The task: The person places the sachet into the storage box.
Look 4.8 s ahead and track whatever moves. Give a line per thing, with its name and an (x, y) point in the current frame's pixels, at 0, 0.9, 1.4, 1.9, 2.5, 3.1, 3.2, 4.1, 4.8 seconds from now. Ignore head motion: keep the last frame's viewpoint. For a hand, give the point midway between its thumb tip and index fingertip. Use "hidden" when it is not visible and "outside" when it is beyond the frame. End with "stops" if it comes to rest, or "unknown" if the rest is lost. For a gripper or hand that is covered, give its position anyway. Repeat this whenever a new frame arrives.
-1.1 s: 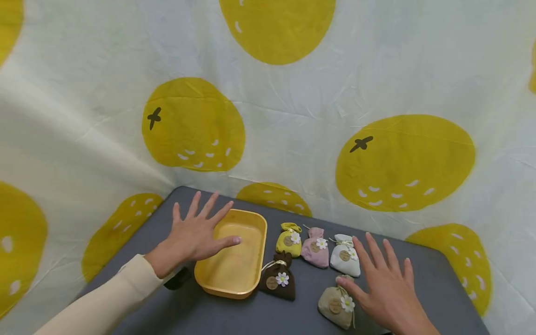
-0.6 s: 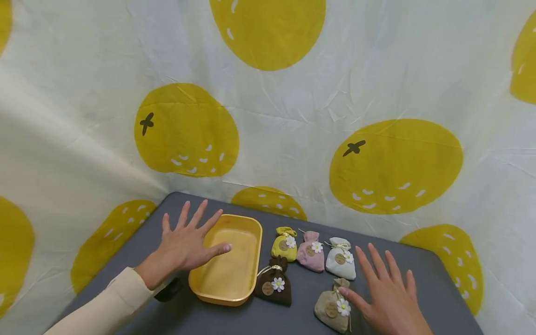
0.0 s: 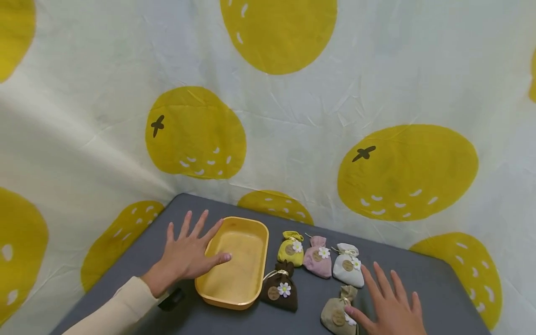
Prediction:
tan sachet with a white flower: (338, 315) (338, 315) (338, 315) (339, 311) (341, 306) (340, 288) (339, 284) (317, 256) (296, 236)
left hand: (230, 237) (223, 249) (218, 248) (210, 251) stops
right hand: (360, 288) (356, 306) (355, 314) unknown

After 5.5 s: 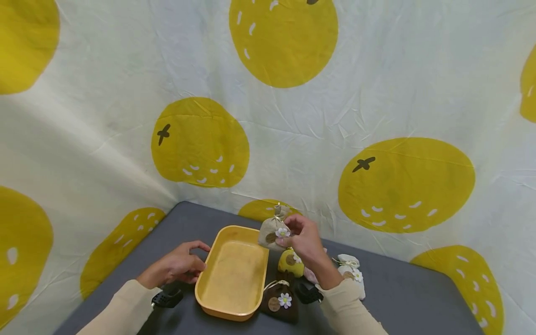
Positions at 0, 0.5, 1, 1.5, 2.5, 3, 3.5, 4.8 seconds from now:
tan sachet with a white flower: (273, 234) (258, 230) (247, 227) (242, 229) (233, 235) (232, 238) (230, 242) (233, 245)
right hand: (285, 235) (268, 231) (257, 227) (251, 230) (242, 235) (240, 238) (241, 242) (249, 241)

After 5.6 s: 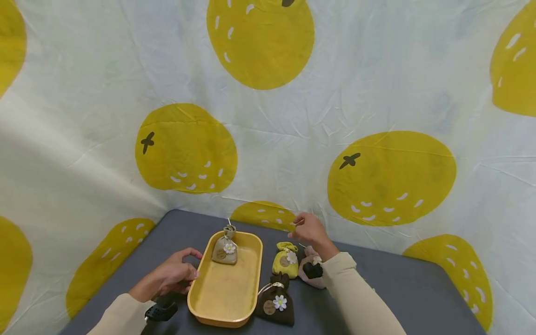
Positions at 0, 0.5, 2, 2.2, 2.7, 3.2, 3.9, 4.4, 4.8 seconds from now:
white sachet with a white flower: (343, 276) (343, 276) (343, 265) (344, 261) (337, 251) (323, 245) (299, 236) (282, 233) (274, 231)
right hand: (297, 231) (354, 252) (357, 264) (356, 260) (349, 250) (338, 243) (311, 235) (294, 232) (286, 230)

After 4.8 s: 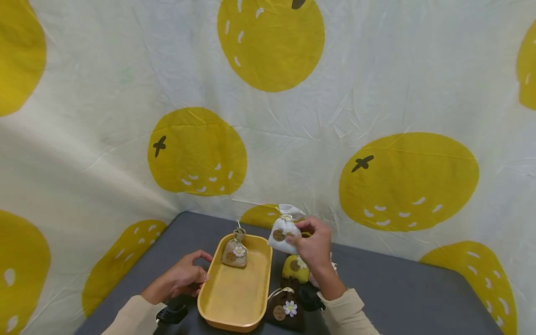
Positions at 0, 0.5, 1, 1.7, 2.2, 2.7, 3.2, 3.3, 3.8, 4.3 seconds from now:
white sachet with a white flower: (284, 234) (275, 233) (268, 234) (262, 236) (261, 239) (259, 242) (257, 246) (256, 247) (254, 250) (253, 253)
right hand: (296, 234) (287, 232) (279, 233) (272, 236) (271, 237) (268, 242) (266, 246) (266, 247) (266, 251) (266, 251)

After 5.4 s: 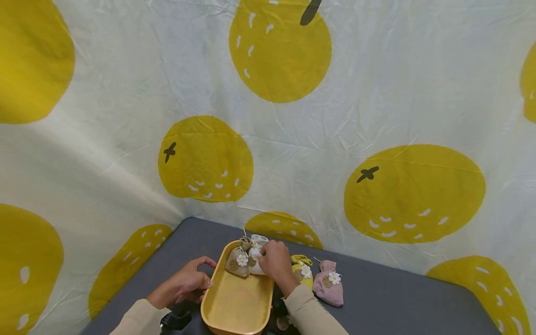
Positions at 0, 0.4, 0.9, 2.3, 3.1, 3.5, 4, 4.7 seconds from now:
pink sachet with a white flower: (328, 286) (328, 286) (328, 286) (328, 286) (331, 280) (333, 274) (331, 269) (317, 264)
right hand: (273, 259) (273, 256) (297, 253) (341, 286) (343, 278) (345, 273) (342, 267) (329, 263)

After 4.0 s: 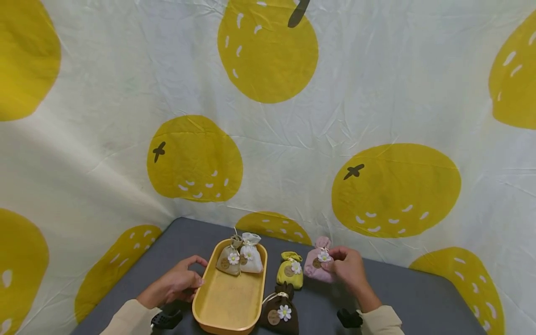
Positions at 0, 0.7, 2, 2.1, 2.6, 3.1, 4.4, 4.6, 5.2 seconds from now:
pink sachet with a white flower: (319, 263) (305, 259) (277, 251) (274, 250) (255, 249) (244, 246) (228, 256) (227, 258) (223, 265)
right hand: (331, 262) (318, 258) (287, 250) (284, 250) (267, 248) (255, 245) (239, 254) (237, 255) (236, 260)

